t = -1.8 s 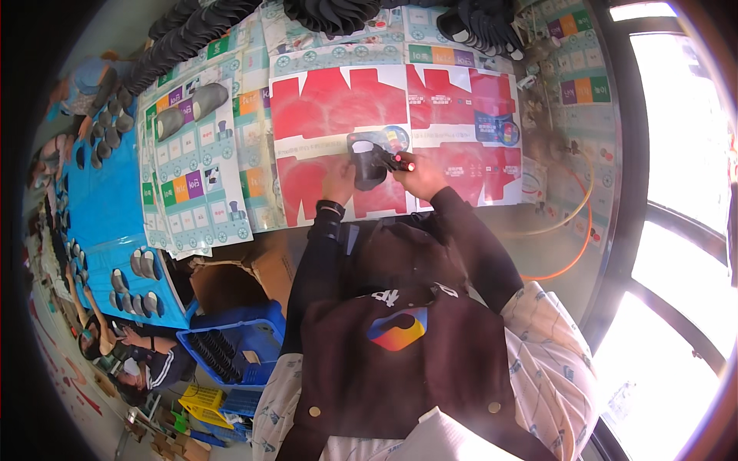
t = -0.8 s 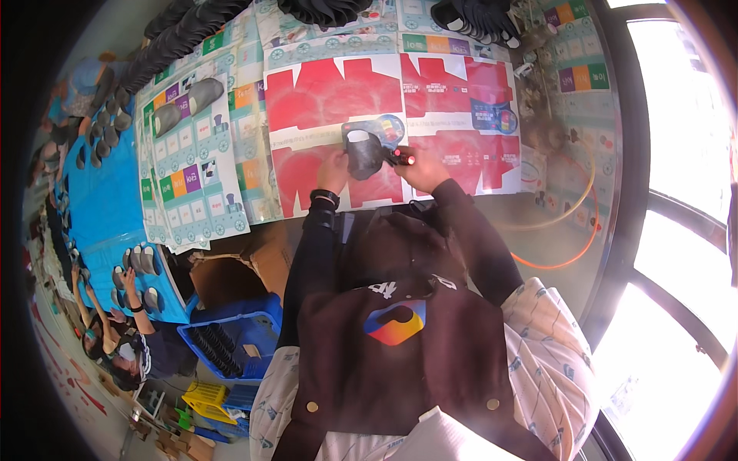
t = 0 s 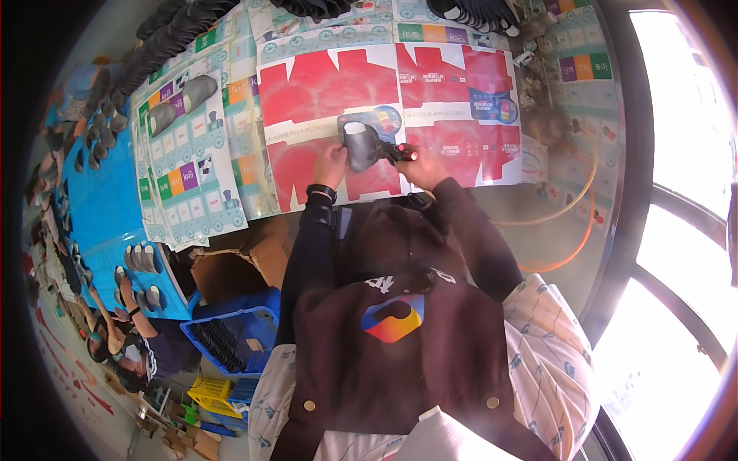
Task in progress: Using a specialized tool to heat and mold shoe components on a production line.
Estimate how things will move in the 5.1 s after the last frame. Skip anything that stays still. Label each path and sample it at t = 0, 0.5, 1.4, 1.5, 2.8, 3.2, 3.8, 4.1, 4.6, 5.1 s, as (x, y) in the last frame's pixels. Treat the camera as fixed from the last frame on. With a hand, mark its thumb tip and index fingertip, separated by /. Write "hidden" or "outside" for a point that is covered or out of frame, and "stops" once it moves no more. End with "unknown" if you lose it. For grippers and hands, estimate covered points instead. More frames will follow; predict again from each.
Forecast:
black spray gun with hose: (397, 152) (398, 142) (394, 128) (391, 130) (429, 135) (439, 124) (444, 135) (473, 142) (507, 162) (500, 150)
black shoe piece with white patch: (360, 146) (365, 146) (368, 142) (368, 142) (364, 139) (235, 135) (199, 119) stops
left hand: (344, 145)/(343, 144) (357, 144)/(347, 143) (302, 155)/(302, 157) (302, 156)/(304, 158) (360, 154)/(354, 152) (234, 152)/(231, 145) (222, 130)/(217, 127) outside outside (356, 31)/(347, 43)
right hand: (397, 164)/(395, 157) (405, 149)/(406, 144) (392, 140)/(395, 144) (393, 139)/(396, 144) (430, 147)/(427, 132) (444, 137)/(436, 128) (450, 152)/(446, 140) (475, 155)/(473, 139) (511, 175)/(507, 158) (507, 165)/(500, 150)

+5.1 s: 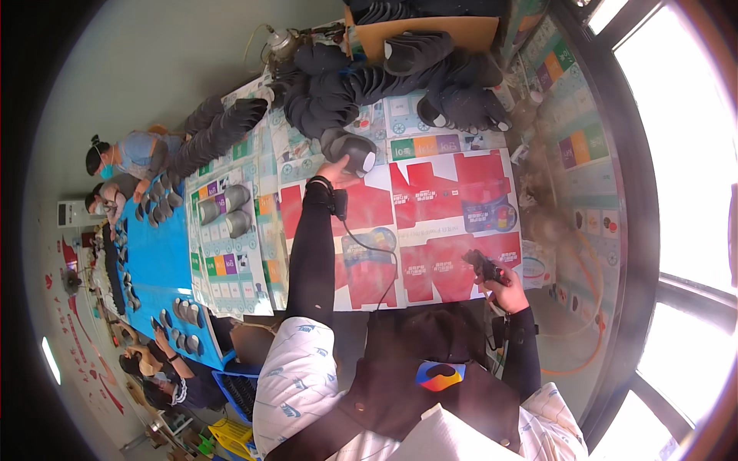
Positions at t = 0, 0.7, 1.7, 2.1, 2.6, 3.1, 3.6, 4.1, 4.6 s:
black spray gun with hose: (483, 267) (468, 288) (341, 283) (325, 272) (327, 269) (332, 279) (333, 285) (335, 273) (332, 284)
black shoe piece with white patch: (356, 154) (354, 169) (310, 280) stops
left hand: (354, 154)/(352, 164) (353, 156)/(354, 153) (315, 269)/(311, 264) (317, 266)/(317, 263) (316, 268)/(319, 264) (315, 268)/(317, 263) stops
right hand: (489, 283)/(484, 267) (467, 301)/(465, 284) (344, 293)/(346, 283) (325, 278)/(330, 272) (328, 274)/(332, 268) (332, 284)/(335, 276) (333, 293)/(334, 283) (341, 280)/(342, 272) (331, 293)/(333, 286)

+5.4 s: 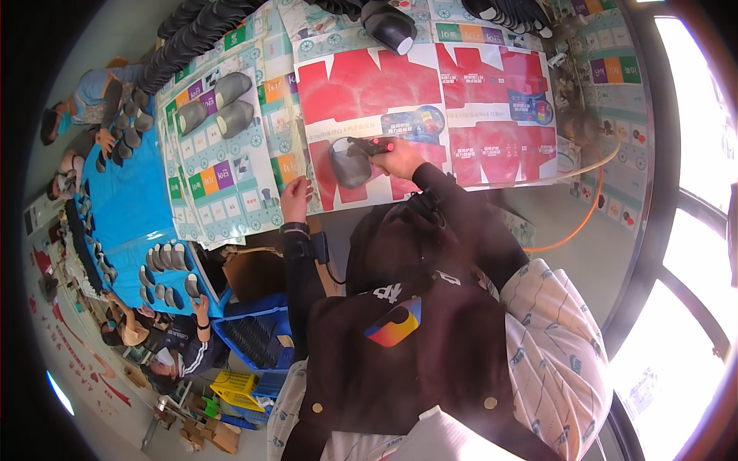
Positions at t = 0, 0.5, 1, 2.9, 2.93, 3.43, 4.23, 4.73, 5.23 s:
black spray gun with hose: (371, 146) (371, 146) (374, 159) (492, 154) (498, 156) (530, 154) (525, 146) (517, 141) (521, 141)
black shoe piece with white patch: (391, 29) (391, 29) (391, 29) (387, 32) (393, 32) (458, 140) (483, 134) stops
left hand: (303, 175)/(305, 174) (305, 173)/(306, 171) (311, 166)/(313, 166) (387, 40)/(367, 49) (383, 41)/(363, 47) (452, 130)/(452, 128) (463, 133)/(451, 125) stops
right hand: (372, 155)/(373, 153) (374, 157)/(374, 155) (372, 168)/(366, 158) (494, 163)/(488, 149) (498, 166)/(492, 152) (533, 165)/(528, 153) (528, 159)/(525, 150) (520, 144)/(518, 139) (522, 147)/(521, 144)

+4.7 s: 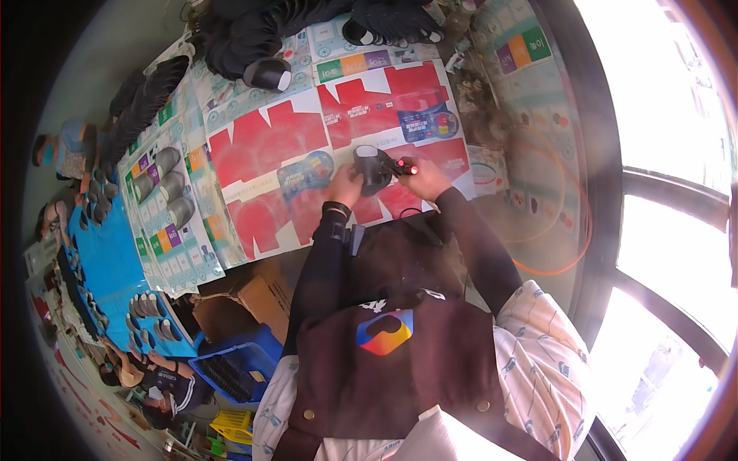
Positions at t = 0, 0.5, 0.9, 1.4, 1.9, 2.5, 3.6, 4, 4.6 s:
black spray gun with hose: (399, 167) (403, 166) (406, 172) (401, 178) (405, 183) (401, 169) (389, 168) (414, 159) (427, 160)
black shoe piece with white patch: (371, 169) (373, 170) (373, 169) (371, 170) (373, 170) (371, 170) (372, 168) (366, 168) (220, 207)
left hand: (360, 171)/(351, 162) (361, 171)/(354, 162) (360, 171)/(354, 163) (357, 171)/(351, 164) (359, 172)/(352, 164) (355, 169)/(349, 165) (325, 171)/(323, 169) (346, 168)/(340, 172) (217, 225)/(211, 221)
right hand: (400, 171)/(402, 165) (403, 173)/(406, 170) (407, 182)/(408, 171) (404, 185)/(400, 172) (408, 188)/(406, 181) (402, 182)/(398, 179) (396, 175)/(393, 172) (422, 170)/(418, 160) (431, 173)/(423, 165)

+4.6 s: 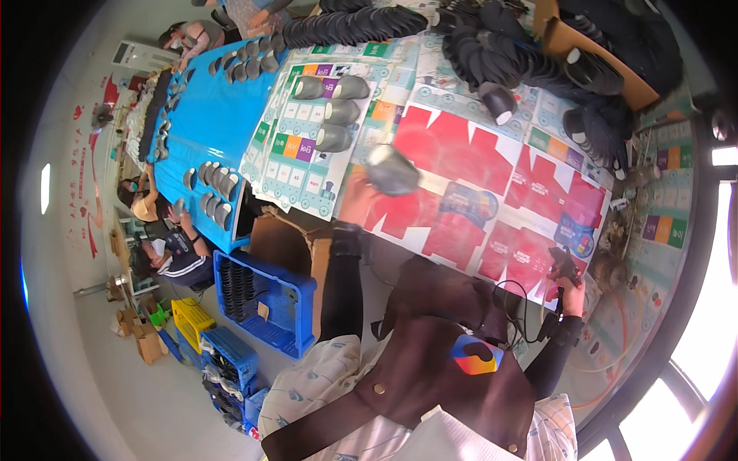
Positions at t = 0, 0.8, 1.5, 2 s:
black spray gun with hose: (564, 266) (540, 259) (549, 320) (575, 291)
black shoe piece with white patch: (392, 171) (330, 169) stops
black shoe piece with white patch: (497, 103) (497, 103) (509, 150) (499, 214)
left hand: (373, 181)/(368, 172) (303, 178)/(300, 177) (492, 147)/(494, 144) (488, 204)/(483, 178)
right hand: (561, 277)/(558, 267) (531, 268)/(530, 254) (543, 325)/(546, 312) (572, 303)/(571, 293)

